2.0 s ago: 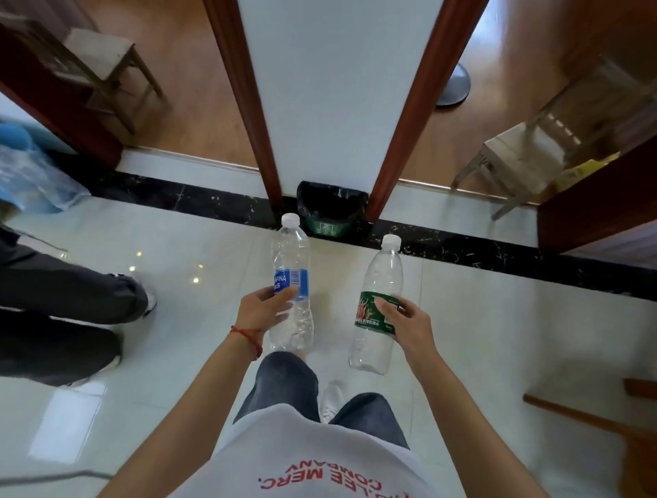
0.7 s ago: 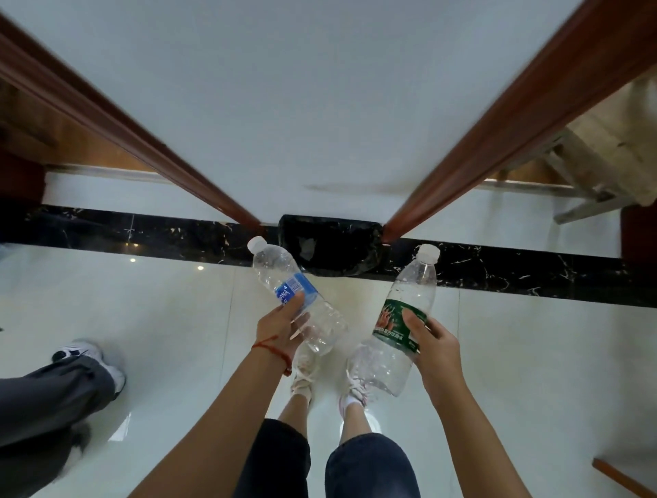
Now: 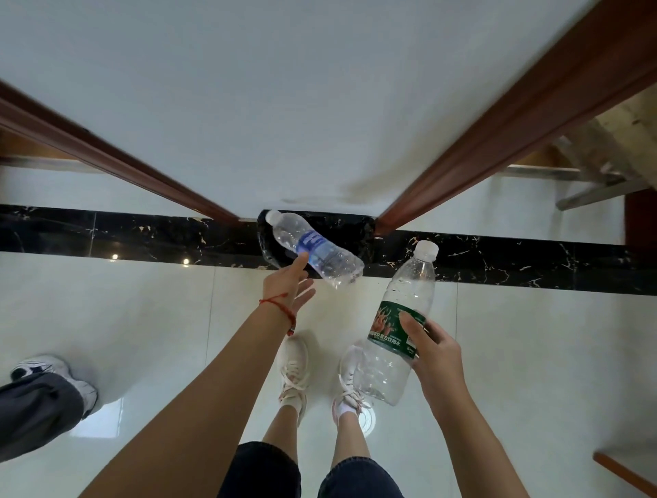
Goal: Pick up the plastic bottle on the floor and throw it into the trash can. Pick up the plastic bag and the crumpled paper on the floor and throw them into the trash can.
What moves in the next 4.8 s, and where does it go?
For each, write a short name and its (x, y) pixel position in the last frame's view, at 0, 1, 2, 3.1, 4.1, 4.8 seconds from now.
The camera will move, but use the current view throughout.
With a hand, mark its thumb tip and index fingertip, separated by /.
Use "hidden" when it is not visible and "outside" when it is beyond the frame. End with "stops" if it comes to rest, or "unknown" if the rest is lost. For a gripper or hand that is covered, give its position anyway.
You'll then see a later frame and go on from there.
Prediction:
clear plastic bottle with blue label: (314, 249) (274, 240) (274, 240) hidden hidden hidden
clear plastic bottle with green label: (397, 323) (337, 259) (346, 240) (346, 240) hidden hidden
left hand: (308, 256)/(304, 266) (256, 285)/(243, 270) (248, 332)/(240, 301) (560, 446)/(461, 281) unknown
right hand: (399, 317)/(401, 311) (333, 242)/(331, 261) (328, 332)/(357, 284) outside unknown

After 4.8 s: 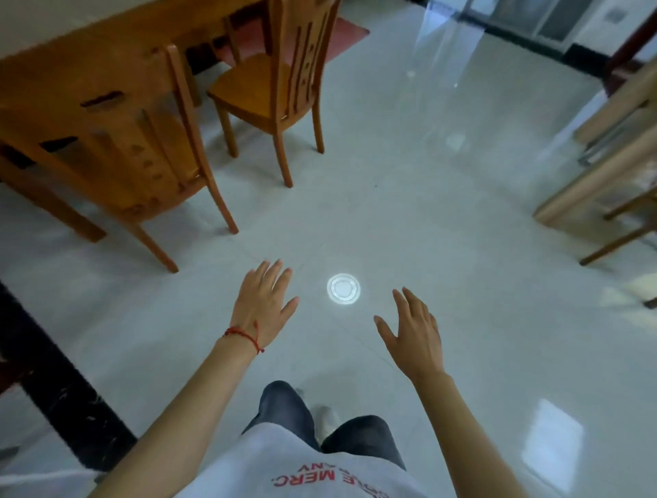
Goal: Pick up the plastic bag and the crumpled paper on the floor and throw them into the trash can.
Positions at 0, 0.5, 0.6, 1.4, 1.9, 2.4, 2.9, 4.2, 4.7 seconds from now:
left hand: (296, 297)/(282, 280) (358, 268)/(351, 253) (372, 262)/(365, 248) (505, 148)/(478, 157) (535, 89)/(513, 97) (567, 61)/(550, 63) (571, 25)/(549, 37) outside outside
right hand: (377, 316)/(396, 291) (423, 320)/(450, 313) (438, 310)/(459, 309) (555, 194)/(563, 199) (580, 116)/(586, 123) (617, 71)/(620, 78) (615, 32)/(614, 44) outside outside

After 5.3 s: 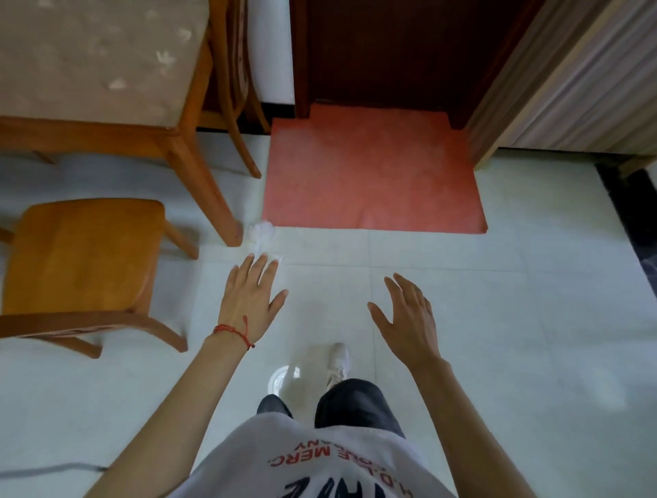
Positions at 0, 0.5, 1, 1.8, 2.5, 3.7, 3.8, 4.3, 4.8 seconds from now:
crumpled white paper: (276, 258) (276, 258) (276, 258) (276, 258) (276, 258) (276, 257) (277, 256) (267, 254) (263, 262)
left hand: (286, 287)/(270, 273) (304, 199)/(292, 181) (284, 131)/(268, 137) (263, 152)/(245, 169) (262, 215)/(250, 224) (280, 257)/(277, 255) (278, 256)/(276, 256) (268, 253)/(268, 250) (264, 261)/(263, 261)
right hand: (371, 304)/(389, 284) (378, 193)/(389, 182) (336, 114)/(343, 118) (289, 120)/(280, 120) (277, 184)/(274, 181) (277, 228)/(270, 224) (278, 226)/(272, 223) (267, 226)/(261, 218) (265, 244)/(252, 227)

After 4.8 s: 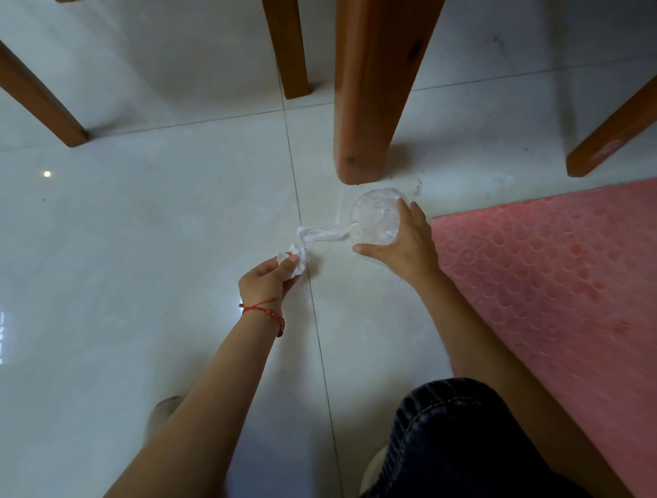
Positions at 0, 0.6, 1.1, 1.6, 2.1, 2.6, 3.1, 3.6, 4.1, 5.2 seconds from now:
crumpled white paper: (294, 260) (293, 251) (236, 266) hidden hidden hidden hidden hidden hidden hidden
knotted translucent plastic bag: (377, 219) (369, 231) (357, 253) hidden hidden hidden hidden hidden hidden hidden
left hand: (296, 261)/(293, 259) (297, 252)/(294, 251) (248, 264)/(241, 262) unknown
right hand: (354, 248)/(400, 198) (365, 233)/(377, 228) (345, 259)/(354, 244) unknown

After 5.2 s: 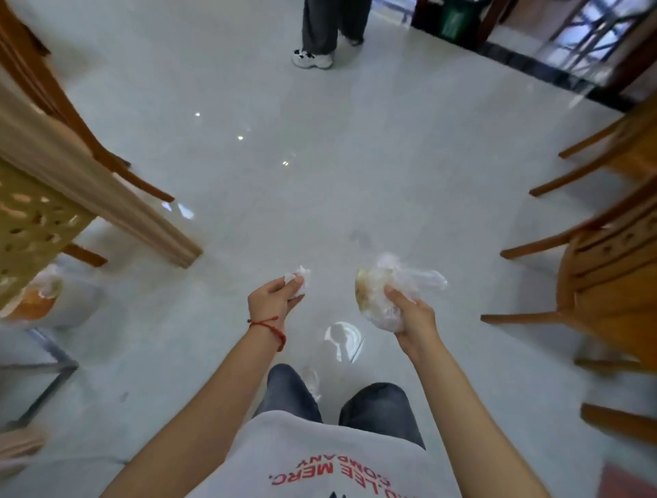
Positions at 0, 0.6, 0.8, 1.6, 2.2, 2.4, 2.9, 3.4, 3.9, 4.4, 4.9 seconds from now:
crumpled white paper: (299, 280) (393, 213) (423, 171) (460, 20) outside outside outside outside outside outside outside
knotted translucent plastic bag: (387, 295) (445, 272) (459, 243) (488, 121) (506, 48) (503, 37) outside outside outside outside outside
left hand: (301, 278)/(296, 276) (399, 210)/(392, 209) (427, 169)/(422, 168) (463, 17)/(461, 17) outside outside outside outside outside outside outside
right hand: (382, 289)/(388, 286) (466, 235)/(470, 237) (489, 196)/(492, 198) (517, 36)/(522, 35) outside outside outside outside outside outside outside

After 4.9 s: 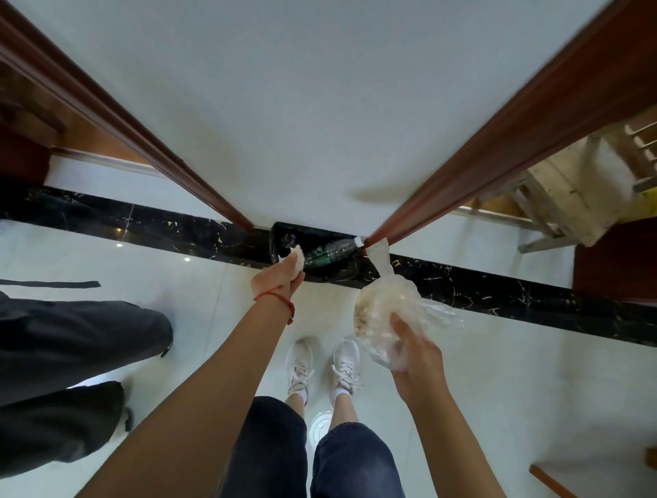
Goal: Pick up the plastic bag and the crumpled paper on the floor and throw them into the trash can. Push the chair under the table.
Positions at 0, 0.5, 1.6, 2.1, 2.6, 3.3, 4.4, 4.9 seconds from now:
crumpled white paper: (297, 259) (303, 244) hidden hidden hidden hidden hidden hidden
knotted translucent plastic bag: (391, 318) (391, 319) (318, 263) (318, 263) (318, 263) (318, 263) hidden hidden
left hand: (299, 252)/(297, 263) (296, 245)/(296, 249) (267, 281)/(255, 278) (273, 295)/(262, 281) (347, 347)/(329, 316) outside outside outside
right hand: (387, 315)/(389, 316) (385, 313)/(387, 313) (339, 262)/(344, 259) (356, 304)/(375, 284) (434, 385)/(458, 361) outside outside unknown

